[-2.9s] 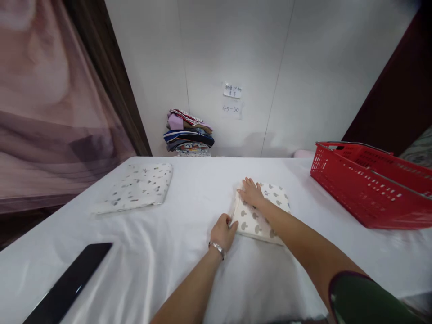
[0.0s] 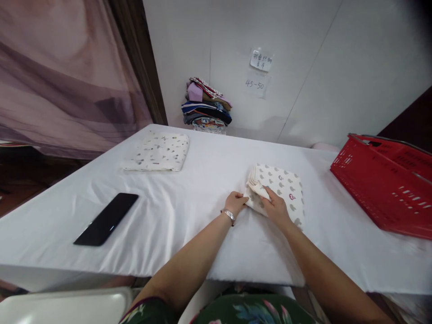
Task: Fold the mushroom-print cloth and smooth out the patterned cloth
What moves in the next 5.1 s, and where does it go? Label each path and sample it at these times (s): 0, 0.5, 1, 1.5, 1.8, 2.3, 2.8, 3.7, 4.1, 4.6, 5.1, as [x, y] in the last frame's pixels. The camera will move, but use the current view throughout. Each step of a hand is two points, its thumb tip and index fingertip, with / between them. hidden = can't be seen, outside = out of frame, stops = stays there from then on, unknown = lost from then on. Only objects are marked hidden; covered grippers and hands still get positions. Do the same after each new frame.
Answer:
left hand: [248, 198]/[242, 197] [244, 200]/[241, 187] [247, 198]/[241, 187] [247, 197]/[242, 186] [239, 196]/[236, 183] [237, 197]/[236, 185] [239, 198]/[243, 189] [240, 199]/[245, 189] [244, 197]/[243, 192] [244, 195]/[243, 195] [240, 195]/[239, 195]
right hand: [264, 197]/[261, 187] [259, 208]/[250, 194] [264, 212]/[256, 196] [299, 223]/[297, 207] [293, 229]/[287, 214] [278, 187]/[281, 179] [271, 180]/[267, 176] [253, 172]/[252, 174] [254, 175]/[249, 174] [253, 179]/[251, 180] [251, 177]/[248, 174]

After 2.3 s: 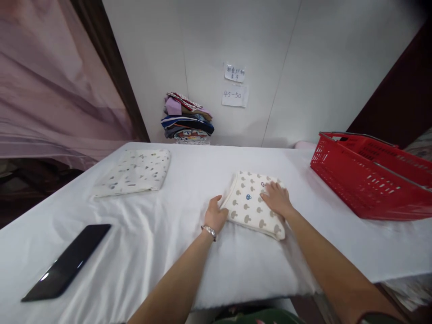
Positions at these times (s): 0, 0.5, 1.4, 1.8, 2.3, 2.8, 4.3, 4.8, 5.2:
left hand: [223, 210]/[221, 197] [224, 211]/[228, 201] [226, 212]/[230, 201] [229, 209]/[229, 204] [229, 207]/[229, 207] [225, 208]/[225, 208] [226, 209]/[225, 204] stops
right hand: [263, 193]/[265, 184] [256, 187]/[252, 183] [238, 181]/[237, 183] [239, 184]/[234, 184] [238, 188]/[236, 190] [236, 186]/[233, 184] [240, 180]/[236, 179] [243, 183]/[239, 182] [241, 188]/[238, 186]

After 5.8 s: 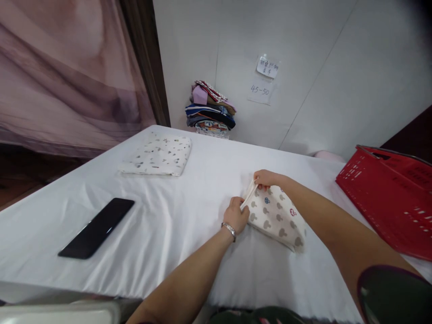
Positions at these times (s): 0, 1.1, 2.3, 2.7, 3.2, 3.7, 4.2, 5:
right hand: [256, 185]/[255, 185] [257, 181]/[256, 180] [259, 174]/[256, 170] [260, 174]/[261, 173] [260, 175]/[260, 170] [254, 182]/[255, 177] [278, 218]/[275, 207] [291, 241]/[299, 220]

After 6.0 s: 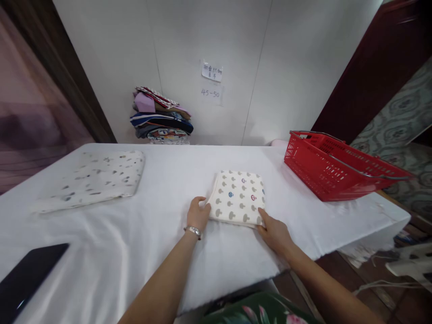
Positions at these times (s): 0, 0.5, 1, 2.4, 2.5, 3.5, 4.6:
left hand: [208, 204]/[205, 200] [207, 205]/[206, 201] [207, 207]/[207, 202] [214, 205]/[212, 202] [214, 205]/[212, 202] [208, 201]/[205, 211] [207, 204]/[206, 208]
right hand: [261, 225]/[260, 209] [247, 192]/[249, 179] [244, 185]/[249, 180] [220, 184]/[218, 185] [219, 183]/[218, 185] [218, 184]/[216, 185] [224, 176]/[221, 174]

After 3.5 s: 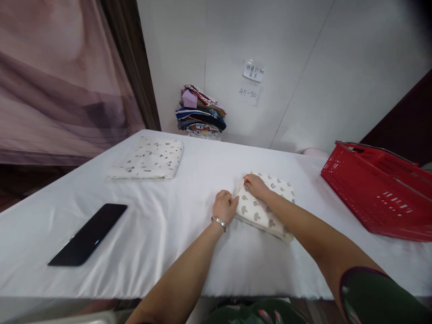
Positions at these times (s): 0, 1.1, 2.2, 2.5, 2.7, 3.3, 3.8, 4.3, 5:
left hand: [236, 197]/[232, 206] [234, 200]/[233, 203] [234, 200]/[233, 205] [234, 200]/[233, 205] [233, 200]/[233, 205] [233, 200]/[232, 205] [233, 200]/[232, 205] [237, 193]/[233, 193] [249, 187]/[237, 190]
right hand: [246, 183]/[243, 184] [252, 176]/[248, 174] [247, 175]/[244, 175] [247, 174]/[245, 172] [247, 174]/[245, 170] [243, 177]/[241, 175] [283, 192]/[286, 186] [293, 207]/[295, 205] [287, 208]/[290, 199]

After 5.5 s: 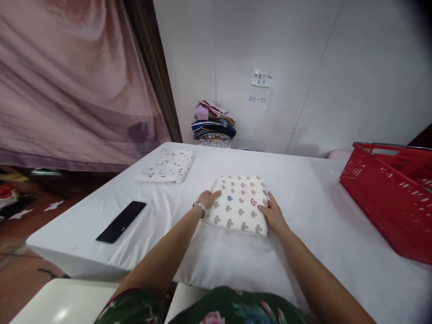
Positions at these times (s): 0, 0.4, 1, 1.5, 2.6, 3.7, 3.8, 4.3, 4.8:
cream mushroom-print cloth: [238, 203] [239, 205] [241, 206] [241, 209] [239, 209] [240, 208] [242, 211] [243, 219] [276, 228]
left hand: [221, 192]/[215, 198] [218, 199]/[213, 202] [220, 208]/[214, 207] [215, 204]/[218, 210] [218, 225]/[218, 220] [213, 216]/[212, 212] [210, 212]/[213, 212] [211, 205]/[216, 201] [222, 227]/[220, 203]
right hand: [259, 207]/[270, 194] [263, 210]/[273, 201] [262, 228]/[266, 215] [227, 234]/[225, 211] [225, 233]/[214, 219] [239, 226]/[227, 208] [241, 231]/[228, 214] [267, 243]/[258, 218] [289, 221]/[288, 193]

